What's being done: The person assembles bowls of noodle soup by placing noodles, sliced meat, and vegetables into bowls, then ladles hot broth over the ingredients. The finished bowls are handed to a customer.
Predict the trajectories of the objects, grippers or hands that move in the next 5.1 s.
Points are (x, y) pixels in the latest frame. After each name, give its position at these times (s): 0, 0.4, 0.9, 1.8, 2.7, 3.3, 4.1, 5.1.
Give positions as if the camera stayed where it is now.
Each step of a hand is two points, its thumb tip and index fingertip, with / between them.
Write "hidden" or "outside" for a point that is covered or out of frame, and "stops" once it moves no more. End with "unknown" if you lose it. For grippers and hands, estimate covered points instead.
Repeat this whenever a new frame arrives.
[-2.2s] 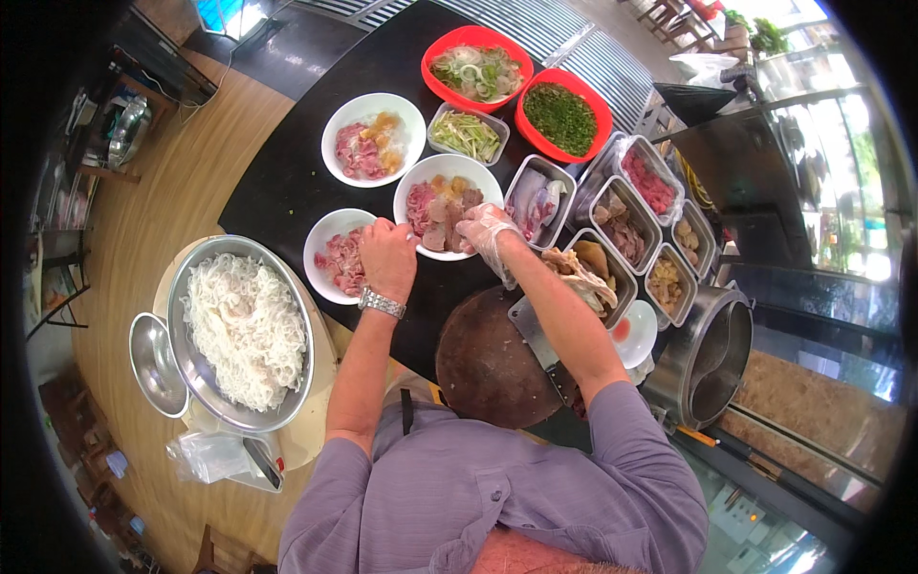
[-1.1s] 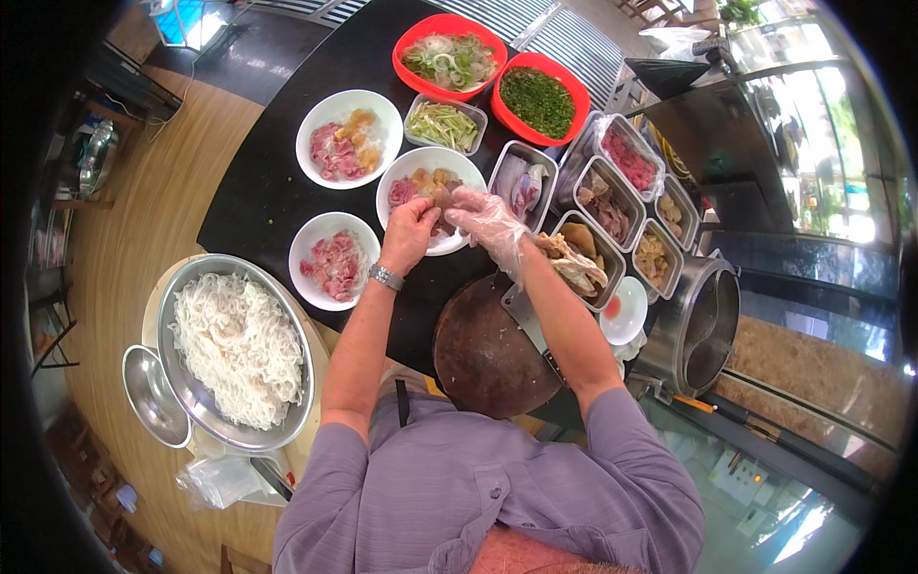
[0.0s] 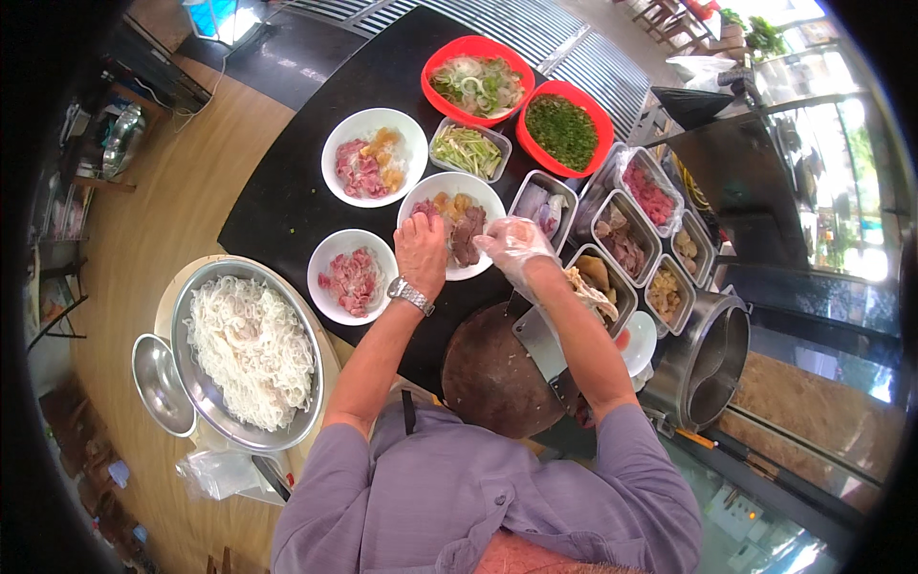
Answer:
left hand: (438, 240)/(436, 227) (435, 343)/(430, 308) (390, 393)/(386, 353) (383, 397)/(375, 356) (396, 402)/(385, 361) (401, 406)/(391, 368) (407, 397)/(399, 358) (408, 387)/(405, 350)
right hand: (481, 240)/(492, 241) (653, 236)/(649, 241) (663, 290)/(665, 283) (655, 302)/(656, 301) (640, 258)/(640, 259) (654, 249)/(646, 248) (574, 199)/(578, 205) (671, 220)/(672, 221)

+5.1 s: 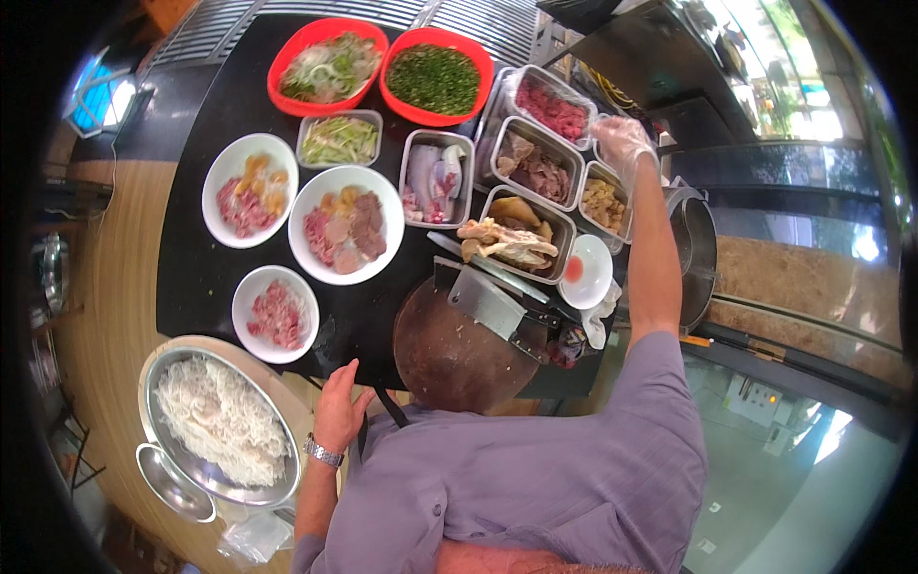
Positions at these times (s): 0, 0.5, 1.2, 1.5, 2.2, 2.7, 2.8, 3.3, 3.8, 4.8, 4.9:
handful of chopped green herbs: hidden hidden hidden hidden hidden (433, 68) (433, 75) (429, 98) (320, 172) hidden hidden
left hand: (371, 396)/(354, 361) (373, 390)/(361, 354) (371, 382)/(358, 348) (388, 359)/(374, 327) (323, 326)/(301, 312) (386, 385)/(367, 356) (385, 387)/(368, 356) (380, 391)/(365, 363) (375, 439)/(361, 423) (390, 496)/(380, 491) (392, 499)/(382, 495)
right hand: (586, 131)/(588, 131) (559, 128)/(565, 126) (572, 101)/(571, 103) (551, 94)/(546, 94) (293, 292)/(288, 284) (417, 93)/(436, 65) (418, 98)/(429, 72) (408, 106)/(408, 102) (299, 184)/(314, 170) (258, 265)/(254, 245) (294, 116)/(300, 107)

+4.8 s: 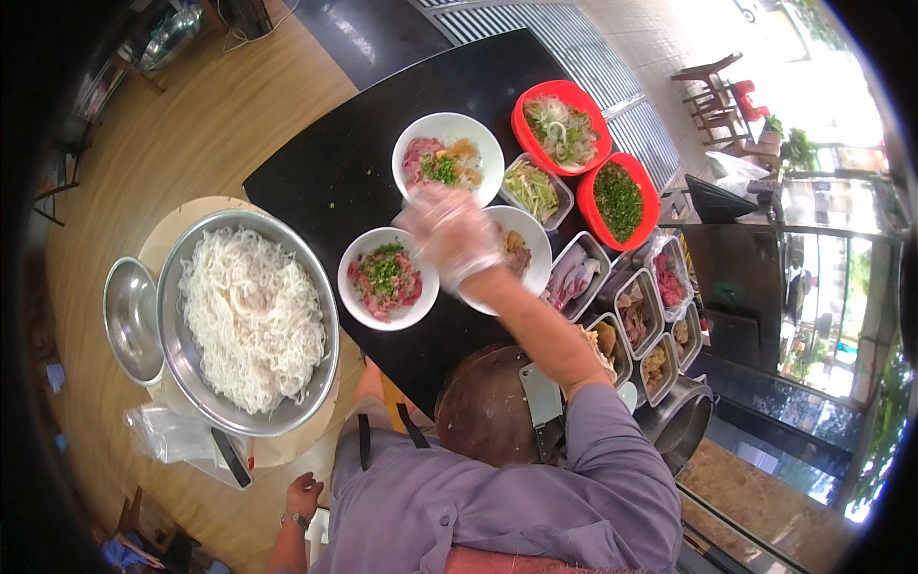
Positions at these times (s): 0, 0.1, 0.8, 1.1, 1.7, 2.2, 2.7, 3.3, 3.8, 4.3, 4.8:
handful of sliced onion rings: (559, 133) (559, 133) (589, 119) (593, 122) (573, 131) (622, 124) (463, 155) (463, 154) (552, 208) (515, 251) (555, 262)
left hand: (321, 487)/(310, 476) (321, 490)/(310, 479) (321, 493)/(308, 481) (321, 491)/(307, 479) (320, 485)/(305, 470) (311, 486)/(299, 483) (458, 195)/(438, 150) (427, 161)/(433, 131) (444, 137)/(448, 124) (494, 216)/(493, 206) (475, 311)/(485, 295)
right hand: (413, 229)/(418, 208) (523, 145)/(528, 141) (591, 123)/(585, 113) (591, 118)/(588, 113) (567, 130)/(567, 123) (628, 113)/(628, 109) (462, 134)/(458, 128) (486, 146)/(482, 135) (558, 213)/(551, 199) (520, 249)/(518, 240) (550, 243)/(544, 237)

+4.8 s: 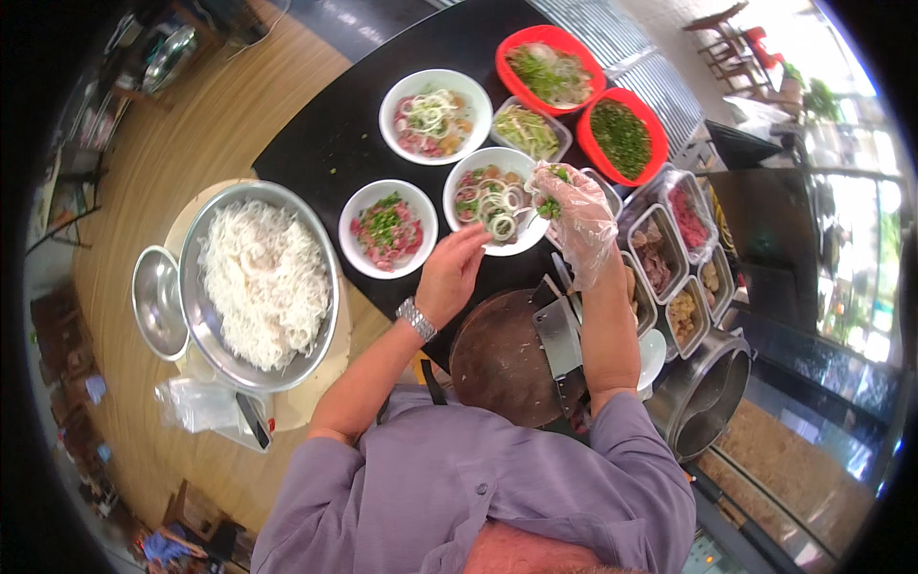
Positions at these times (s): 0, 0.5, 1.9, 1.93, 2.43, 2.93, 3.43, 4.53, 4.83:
handful of sliced onion rings: (546, 192) (384, 223) (386, 230) stops
bunch of pale scallion stalks: hidden hidden (519, 135) (519, 136) (550, 135) (496, 202) stops
bunch of pale scallion stalks: hidden hidden hidden hidden hidden hidden (521, 131) (452, 112) (456, 105)
left hand: (476, 253)/(484, 237) (401, 278)/(379, 255) (421, 328)/(423, 301) (420, 327)/(422, 300) (426, 328)/(429, 303) (427, 333)/(431, 310) (428, 339)/(432, 316) (426, 342)/(431, 321) (421, 342)/(425, 321)
right hand: (538, 174)/(533, 170) (385, 211)/(387, 210) (516, 144)/(525, 129) (517, 145)/(526, 129) (550, 133)/(551, 128) (520, 203)/(504, 181) (521, 142)/(526, 126) (449, 108)/(456, 111) (457, 91)/(458, 94)

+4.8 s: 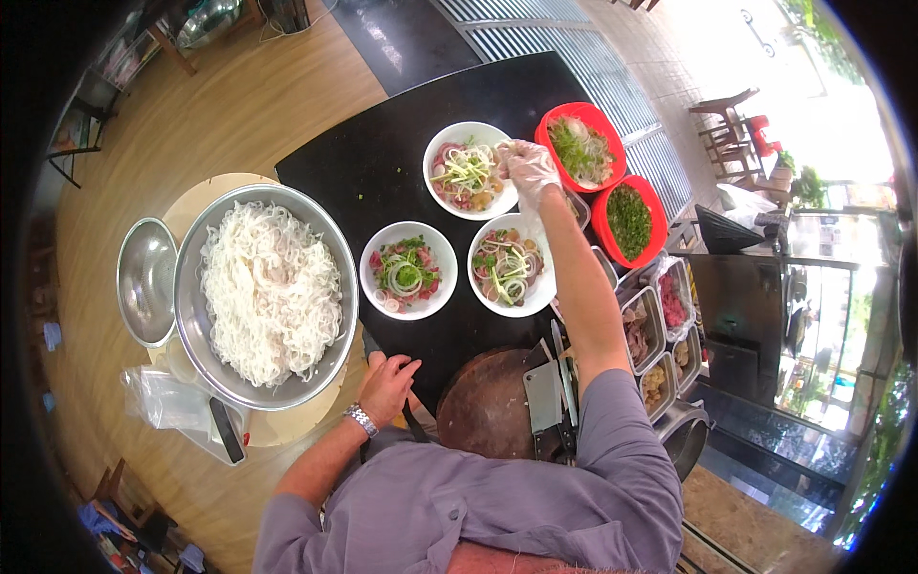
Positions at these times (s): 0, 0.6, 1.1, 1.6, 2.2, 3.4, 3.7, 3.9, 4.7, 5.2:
white bowl of noodles with raw beef and tendon: (472, 171) (472, 171) (472, 171) (472, 171) (472, 171) (472, 171) (461, 163) (449, 155) (523, 267) (605, 457)
bunch of pale scallion stalks: hidden hidden (553, 207) (561, 210) (408, 274) (415, 276) (415, 276) (415, 276) hidden hidden
left hand: (411, 383)/(419, 363) (413, 373)/(417, 352) (404, 284)/(393, 265) (413, 400)/(414, 371) (401, 390)/(402, 358) (406, 266)/(400, 224) (414, 170)/(416, 168) (416, 170)/(429, 163) (453, 291)/(469, 248) (572, 473)/(577, 438)
right hand: (497, 149)/(496, 152) (506, 212)/(503, 203) (558, 213)/(560, 200) (557, 217)/(555, 208) (425, 275)/(428, 260) (548, 265)/(551, 271) (521, 383)/(510, 388) (517, 418)/(504, 422) (569, 509)/(560, 511) (570, 460)/(564, 459)

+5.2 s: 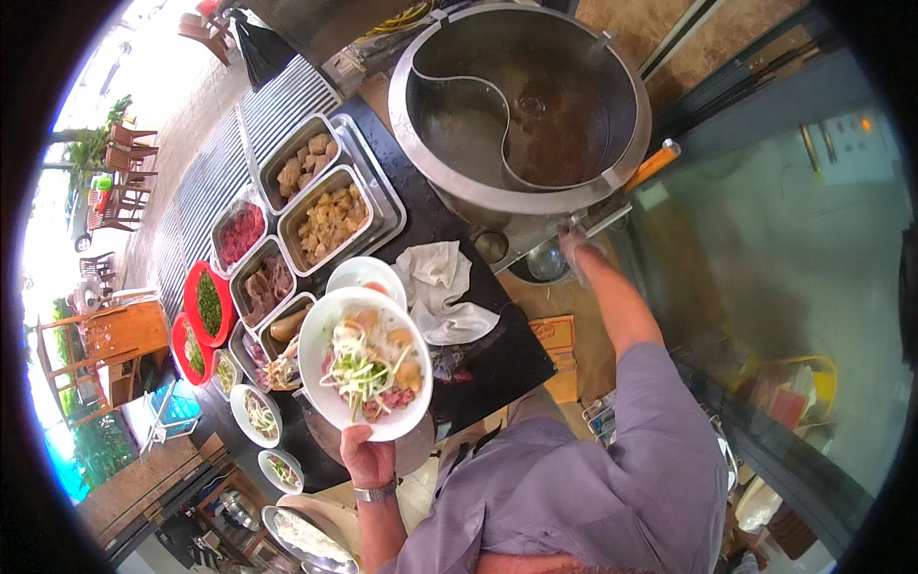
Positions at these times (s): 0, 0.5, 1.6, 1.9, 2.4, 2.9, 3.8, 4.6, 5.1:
white bowl of noodles with raw beef and tendon: (364, 363) (379, 306) (448, 238) (455, 217) (474, 180) (518, 150) (479, 153) (343, 247) (233, 392)
long metal ladle: (552, 255) (723, 334) (584, 60) (578, 62) (641, 53) (709, 25) (703, 26) outside outside
left hand: (363, 430)/(353, 387) (360, 373)/(356, 328) (439, 309)/(421, 269) (446, 281)/(425, 241) (458, 234)/(444, 200) (497, 193)/(492, 166) (454, 218)/(449, 176) (345, 333)/(333, 292) (251, 439)/(242, 415)
right hand: (550, 228)/(558, 227) (844, 349)/(832, 344) (594, 60)/(589, 57) (587, 30)/(592, 43) (712, 0)/(712, 10) unknown

